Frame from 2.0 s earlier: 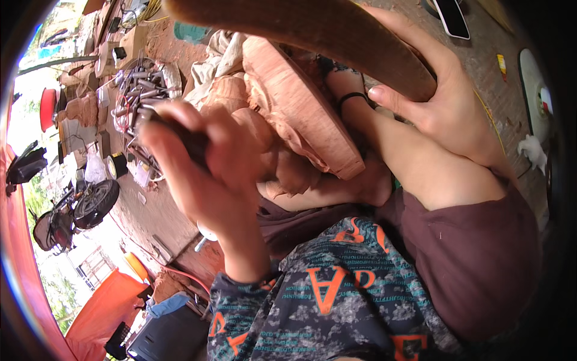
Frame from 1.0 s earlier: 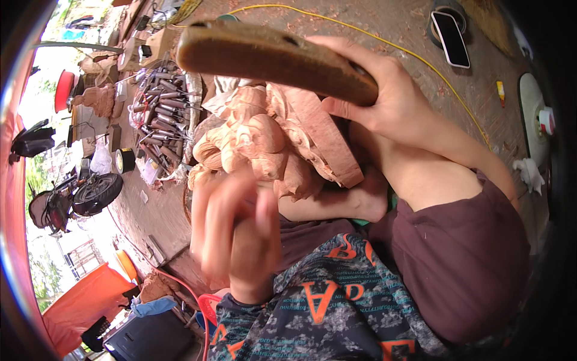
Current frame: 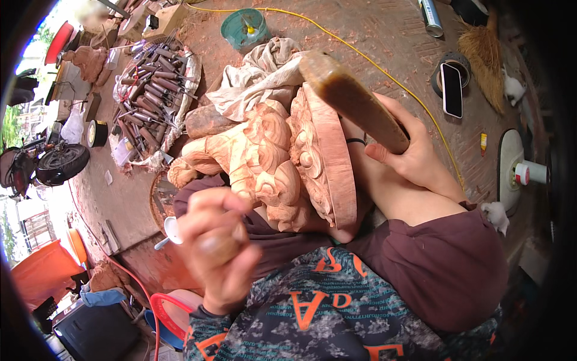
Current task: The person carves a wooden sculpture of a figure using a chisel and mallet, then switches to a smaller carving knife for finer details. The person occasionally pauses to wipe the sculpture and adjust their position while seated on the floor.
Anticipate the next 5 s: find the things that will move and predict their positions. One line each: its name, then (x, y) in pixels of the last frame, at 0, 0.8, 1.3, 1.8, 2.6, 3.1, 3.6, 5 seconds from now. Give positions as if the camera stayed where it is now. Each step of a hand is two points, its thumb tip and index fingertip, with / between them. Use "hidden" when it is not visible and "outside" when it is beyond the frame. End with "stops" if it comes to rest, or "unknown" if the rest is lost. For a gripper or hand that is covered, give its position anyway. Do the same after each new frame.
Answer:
long flat wooden mallet: (361, 106) (499, 172) (426, 293) (429, 286) (427, 286) (430, 290) (446, 276) (445, 258)
chisel with reddish-brown handle: (221, 239) (315, 225) (319, 229) (318, 228) (308, 230) (305, 225) (314, 224) (320, 220)
left hand: (265, 246)/(231, 207) (347, 278)/(352, 259) (353, 276)/(338, 267) (350, 272)/(330, 267) (347, 282)/(327, 269) (340, 273)/(316, 263) (357, 268)/(338, 258) (367, 259)/(347, 250)
right hand: (364, 151)/(363, 96) (467, 195)/(488, 127) (435, 246)/(422, 257) (435, 238)/(418, 262) (445, 232)/(413, 265) (434, 252)/(412, 269) (459, 217)/(432, 257) (462, 212)/(452, 232)

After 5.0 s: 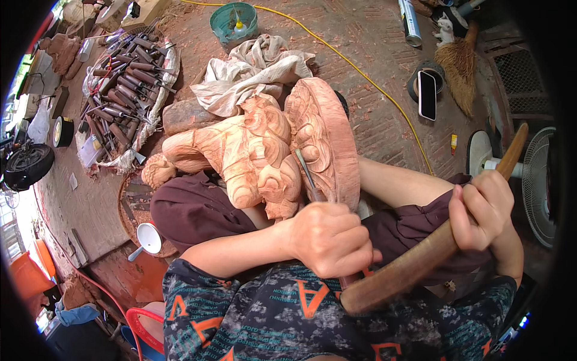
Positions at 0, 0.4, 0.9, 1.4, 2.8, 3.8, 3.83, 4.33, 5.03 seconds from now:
long flat wooden mallet: (448, 239) (466, 252) (458, 239) (461, 245) (457, 238) (445, 209) (446, 210) (406, 111) (395, 145)
chisel with reddish-brown handle: (325, 217) (326, 213) (326, 220) (329, 218) (337, 212) (341, 200) (342, 200) (325, 136) hidden
left hand: (374, 251)/(356, 243) (377, 244)/(359, 236) (387, 264)/(374, 257) (388, 251)/(376, 243) (390, 250)/(382, 240) (381, 221)/(372, 223) (379, 221)/(373, 224) (310, 308)/(298, 147) (226, 119)/(199, 46)
right hand: (457, 200)/(455, 215) (455, 202)/(459, 216) (455, 189)/(459, 194) (454, 203)/(455, 227) (452, 195)/(457, 207) (451, 184)/(461, 176) (452, 184)/(461, 176) (436, 150)/(441, 110) (416, 137)/(421, 75)

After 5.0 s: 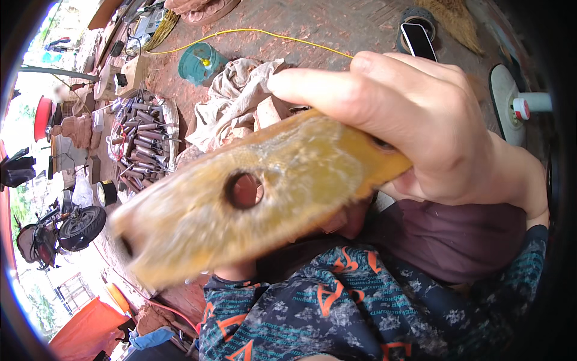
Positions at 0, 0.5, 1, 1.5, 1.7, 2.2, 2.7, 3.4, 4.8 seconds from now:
long flat wooden mallet: (288, 185) (278, 179) (267, 172) (276, 154) (273, 161) (270, 144) (277, 101) (429, 219) (423, 215)
chisel with reddish-brown handle: hidden hidden hidden hidden hidden hidden (201, 169) (315, 227) (316, 223)
left hand: (146, 226)/(134, 164) (149, 239)/(122, 189) (179, 206)/(136, 179) (173, 203)/(163, 169) (155, 218)/(156, 176) (172, 166)/(196, 171) (210, 146)/(213, 167) (375, 254)/(347, 250) (366, 257)/(336, 253)
right hand: (346, 148)/(295, 85) (320, 175)/(276, 96) (329, 166)/(272, 89) (342, 146)/(261, 91) (346, 153)/(263, 99) (343, 141)/(273, 77) (372, 106)/(302, 45) (389, 143)/(399, 145) (413, 130)/(416, 174)

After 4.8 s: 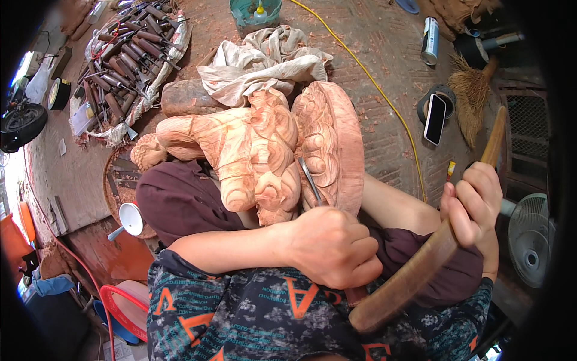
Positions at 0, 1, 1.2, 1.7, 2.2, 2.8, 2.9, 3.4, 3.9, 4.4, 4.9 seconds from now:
long flat wooden mallet: (442, 244) (455, 246) (463, 249) (452, 241) (446, 250) (440, 252) (444, 255) (444, 252) (447, 254) (448, 248) (445, 246)
chisel with reddish-brown handle: (330, 224) (332, 228) (329, 230) (326, 231) (314, 227) (312, 233) (312, 237) (317, 236) (318, 229) (324, 223) (324, 231)
left hand: (369, 269)/(348, 259) (383, 264)/(364, 260) (383, 260)/(362, 257) (377, 273)/(351, 267) (360, 265)/(334, 261) (362, 283)/(346, 268) (362, 283)/(345, 270) (370, 285)/(358, 272) (372, 276)/(351, 262) (376, 261)/(357, 254) (369, 277)/(356, 265)
right hand: (450, 183)/(457, 213) (441, 187)/(460, 204) (447, 185)/(466, 204) (441, 184)/(457, 195) (437, 202)/(451, 209) (436, 194)/(447, 209) (436, 195)/(448, 210) (438, 194)/(446, 211) (435, 197)/(448, 213) (437, 191)/(449, 208) (434, 185)/(449, 204)

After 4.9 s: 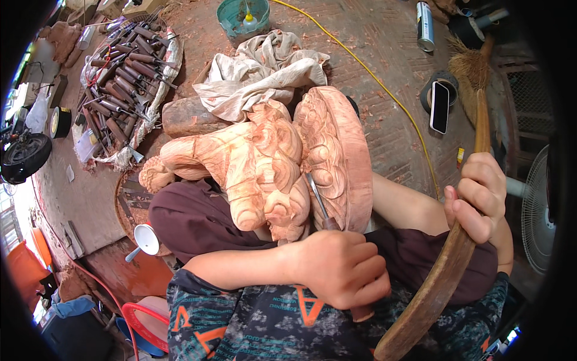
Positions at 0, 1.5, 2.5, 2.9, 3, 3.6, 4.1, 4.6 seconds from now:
long flat wooden mallet: (457, 245) (460, 235) (459, 261) (445, 238) (449, 245) (465, 248) (458, 242) (455, 248)
chisel with reddish-brown handle: (336, 239) (347, 236) (339, 235) (351, 220) (354, 221) (349, 227) (352, 231) (339, 232)
left hand: (384, 281)/(370, 271) (387, 295)/(374, 279) (390, 267)/(372, 262) (397, 244)/(381, 237) (405, 242)/(389, 235) (399, 253)/(386, 247) (405, 264)/(389, 258) (382, 268)/(367, 257)
right hand: (442, 182)/(459, 203) (446, 173)/(462, 187) (448, 200)/(458, 234) (441, 184)/(455, 199) (441, 182)/(455, 193) (446, 193)/(471, 207) (437, 182)/(461, 193) (441, 187)/(461, 208)

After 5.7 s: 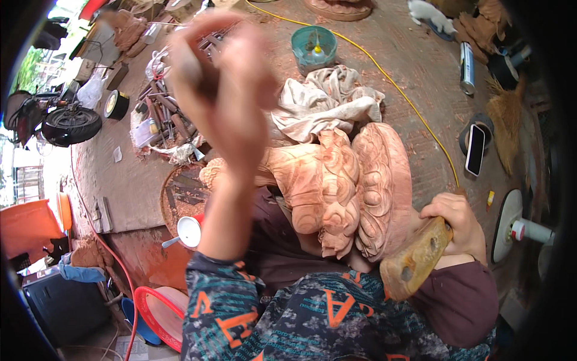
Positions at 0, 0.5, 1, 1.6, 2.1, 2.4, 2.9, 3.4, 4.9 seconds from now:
long flat wooden mallet: (424, 250) (418, 235) (403, 232) (447, 285) (422, 303) (429, 307) (427, 308) (435, 318) (424, 300)
smaller dark-handled carving chisel: hidden hidden hidden (361, 258) (352, 248) (357, 244) (353, 245) (354, 245) (345, 246)
left hand: (254, 38)/(236, 28) (182, 103)/(174, 95) (189, 91)/(180, 92) (364, 293)/(385, 286) (371, 298)/(367, 285) (380, 295)/(371, 279) (382, 288)/(362, 276) (380, 286)/(364, 273) (369, 295)/(363, 278)
right hand: (427, 236)/(427, 217) (424, 237)/(421, 219) (417, 239)/(414, 214) (456, 266)/(459, 245) (434, 277)/(437, 277) (432, 280)/(445, 278) (439, 275)/(435, 281) (446, 274)/(440, 284) (453, 264)/(448, 265)

